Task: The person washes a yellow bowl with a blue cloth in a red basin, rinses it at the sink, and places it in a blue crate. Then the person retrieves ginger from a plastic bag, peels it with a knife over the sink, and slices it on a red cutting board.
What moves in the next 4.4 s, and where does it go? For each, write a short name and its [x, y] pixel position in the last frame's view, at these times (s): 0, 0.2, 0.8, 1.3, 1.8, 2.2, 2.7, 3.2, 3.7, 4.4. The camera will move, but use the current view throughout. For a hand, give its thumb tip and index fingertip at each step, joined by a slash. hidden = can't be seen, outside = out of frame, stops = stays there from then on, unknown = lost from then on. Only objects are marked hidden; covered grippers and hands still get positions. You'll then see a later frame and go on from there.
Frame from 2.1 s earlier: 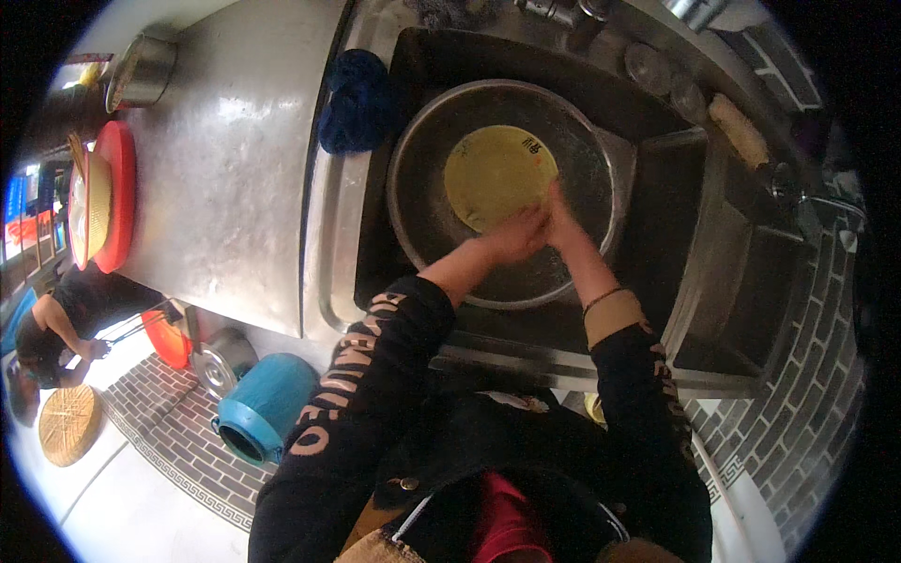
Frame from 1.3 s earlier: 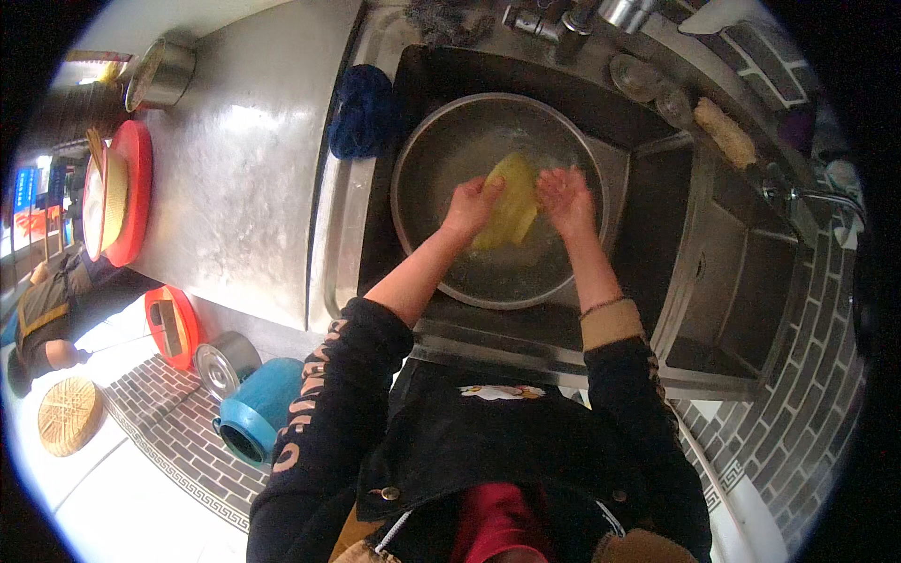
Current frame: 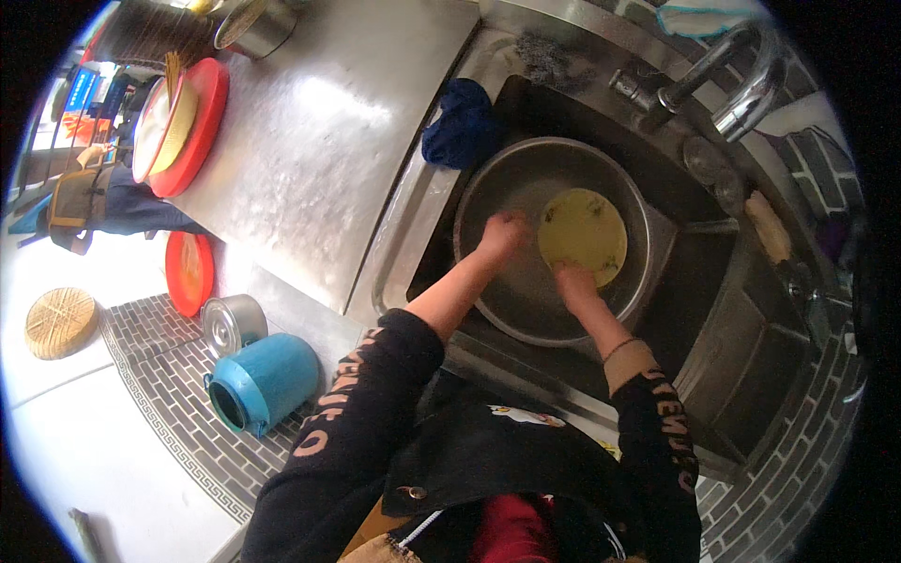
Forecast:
yellow bowl with black characters: [581, 236] [584, 228] [581, 258] [584, 219] [559, 254] [553, 255] [556, 252] [526, 247] [609, 192] [384, 77]
dark blue cloth: [460, 124] [460, 124] [597, 225] [527, 272] [457, 121] [406, 112] [402, 144] [402, 144] [415, 121] [524, 235]
left hand: [527, 228]/[526, 217] [498, 173]/[510, 135] [594, 241]/[590, 205] [528, 250]/[529, 253] [460, 148]/[446, 134] [432, 144]/[403, 111] [522, 245]/[503, 225] [516, 213]/[521, 212] [426, 144]/[405, 114] [514, 207]/[526, 212]
right hand: [562, 274]/[561, 269] [569, 266]/[567, 257] [598, 254]/[591, 252] [600, 251]/[603, 255] [582, 272]/[587, 272] [563, 281]/[567, 273] [545, 300]/[538, 292] [534, 275]/[535, 264] [652, 203]/[644, 175] [487, 145]/[488, 108]

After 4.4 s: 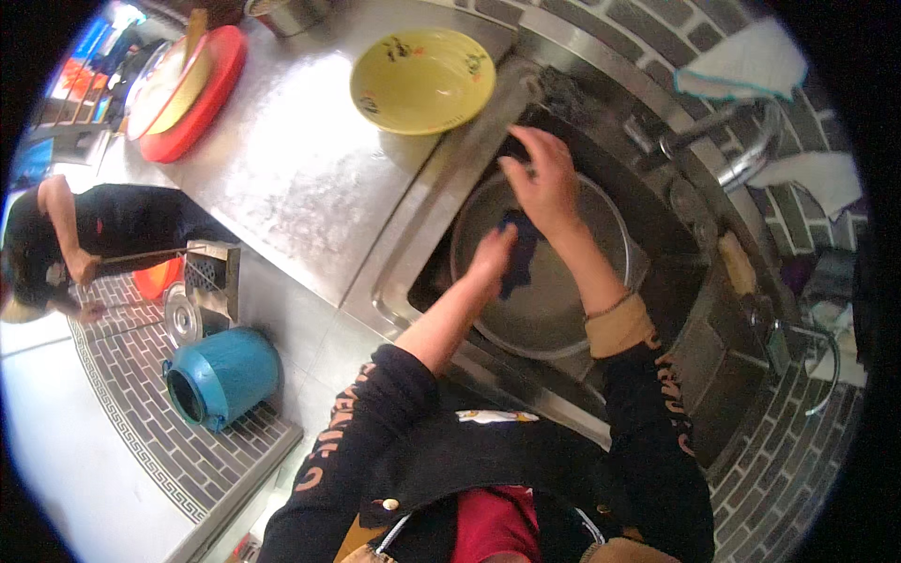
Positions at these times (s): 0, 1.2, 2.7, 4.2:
dark blue cloth: [517, 251] [532, 245] [537, 258] [570, 292]
left hand: [512, 224]/[520, 229] [521, 222]/[532, 233] [531, 266]/[530, 254] [560, 286]/[578, 268]
right hand: [507, 162]/[516, 129] [515, 267]/[520, 260] [540, 285]/[531, 266] [554, 297]/[555, 286]

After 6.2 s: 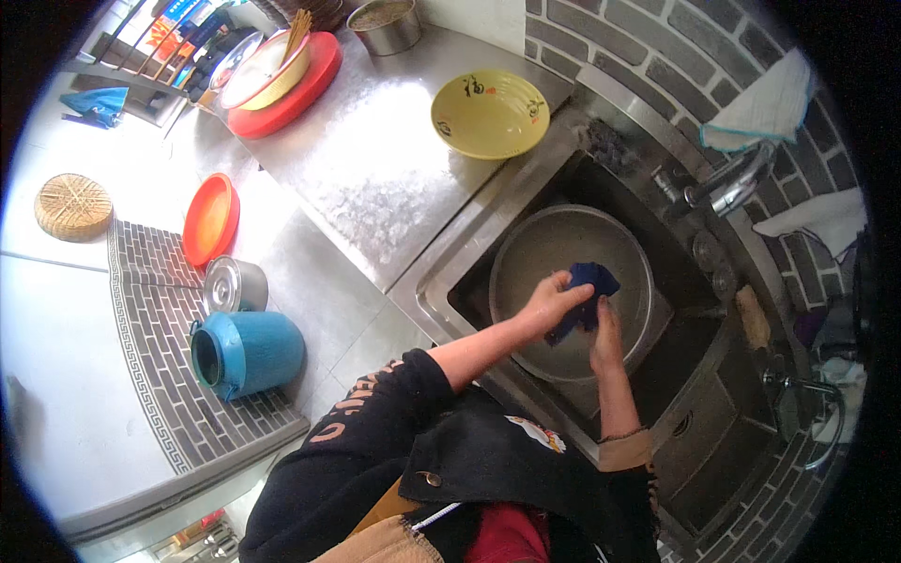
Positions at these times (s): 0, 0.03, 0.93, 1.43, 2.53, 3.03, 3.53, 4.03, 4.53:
yellow bowl with black characters: [490, 114] [490, 114] [495, 117] [602, 286] [540, 228] [602, 295] [524, 264] [280, 465] outside
dark blue cloth: [584, 293] [583, 297] [377, 180] [434, 153] [532, 308] [408, 153] [368, 220] [368, 220] hidden
left hand: [585, 287]/[585, 285] [587, 291]/[587, 292] [415, 202]/[400, 158] [453, 142]/[449, 122] [546, 239]/[573, 253] [412, 182]/[410, 154] [397, 281]/[398, 253] [276, 486]/[288, 464] outside
right hand: [594, 301]/[593, 290] [597, 299]/[591, 289] [502, 170]/[505, 160] [653, 310]/[652, 295] [540, 294]/[554, 289] [631, 321]/[631, 306] [547, 324]/[550, 316] [324, 478]/[304, 479] [371, 427]/[373, 421]

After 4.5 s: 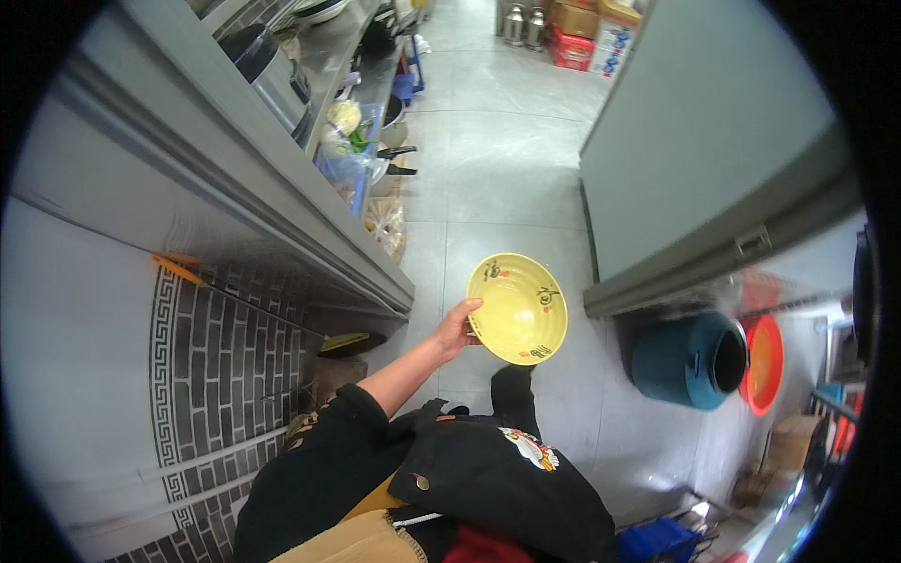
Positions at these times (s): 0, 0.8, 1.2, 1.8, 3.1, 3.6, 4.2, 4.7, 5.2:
yellow bowl with black characters: [515, 308] [489, 110] [541, 39] [585, 15] [758, 87] [801, 141] [830, 186] [848, 243] [836, 268]
left hand: [480, 300]/[493, 303] [466, 103]/[474, 112] [521, 26]/[527, 36] [570, 1]/[575, 10] [751, 73]/[754, 84] [762, 120]/[759, 121] [770, 133]/[768, 134] [805, 165]/[802, 166] [805, 164]/[802, 164]
right hand: [564, 486]/[565, 487] [580, 140]/[578, 142] [594, 94]/[593, 97] [620, 58]/[619, 60] [770, 95]/[764, 95] [807, 145]/[803, 146] [834, 189]/[832, 190] [845, 234]/[851, 245] [836, 261]/[840, 270]

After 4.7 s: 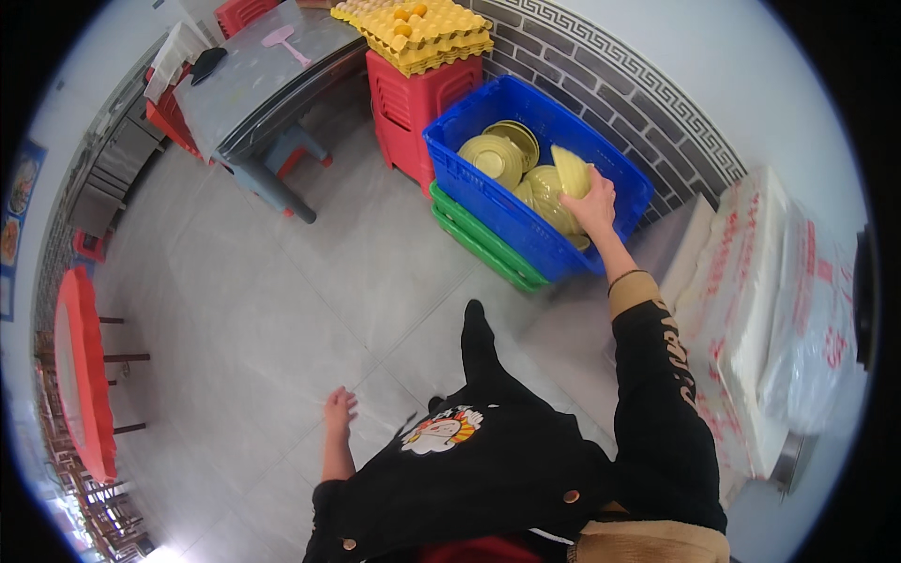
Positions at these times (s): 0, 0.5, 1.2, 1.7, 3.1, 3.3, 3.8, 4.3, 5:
yellow bowl with black characters: [570, 173] [553, 177] [567, 193] [567, 193] hidden hidden hidden hidden hidden
left hand: [345, 395]/[345, 391] [349, 400]/[347, 402] [360, 290]/[360, 288] [460, 334]/[450, 329] outside outside outside/[665, 560] outside [719, 532]/[718, 528]
right hand: [566, 199]/[592, 169] [553, 191]/[559, 164] [524, 295]/[530, 284] [446, 540]/[442, 536] outside outside outside outside outside

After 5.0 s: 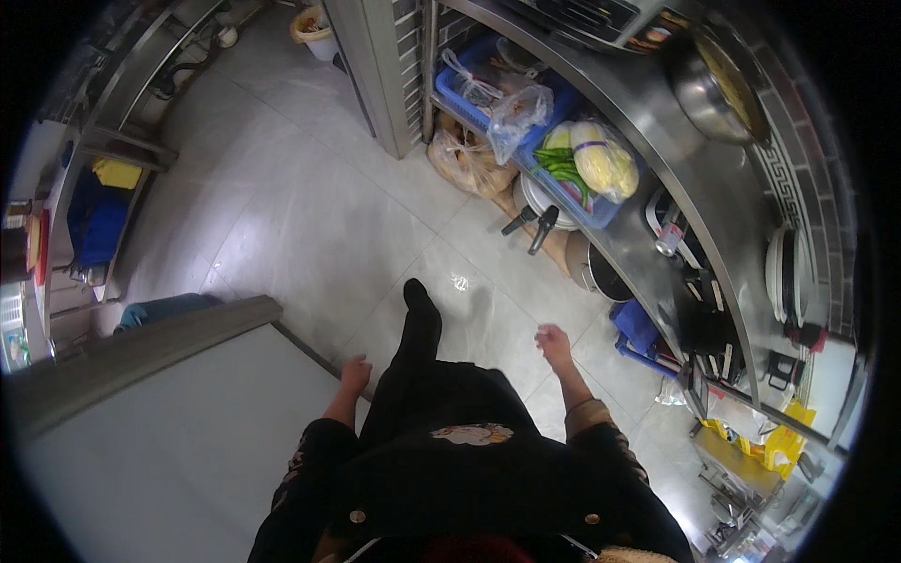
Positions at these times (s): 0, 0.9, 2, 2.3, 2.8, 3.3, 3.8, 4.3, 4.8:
clear plastic bag of ginger: [518, 118] [521, 99] [518, 108] [510, 116] [519, 132] [519, 142] [518, 138] [516, 137] [530, 98]
piece of ginger: hidden hidden hidden hidden hidden [515, 71] [546, 58] [535, 97] hidden
left hand: [370, 362]/[366, 354] [512, 127]/[503, 118] [553, 138]/[553, 141] [536, 143]/[533, 144] [514, 157]/[512, 156] [496, 205]/[494, 205] [488, 202]/[486, 202] [499, 197]/[497, 198] [538, 163]/[537, 160]
right hand: [539, 331]/[539, 326] [532, 130]/[536, 111] [542, 144]/[539, 131] [523, 130]/[515, 118] [549, 124]/[549, 123] [521, 78]/[525, 75] [538, 75]/[541, 81] [539, 111]/[542, 110] [569, 75]/[570, 71]

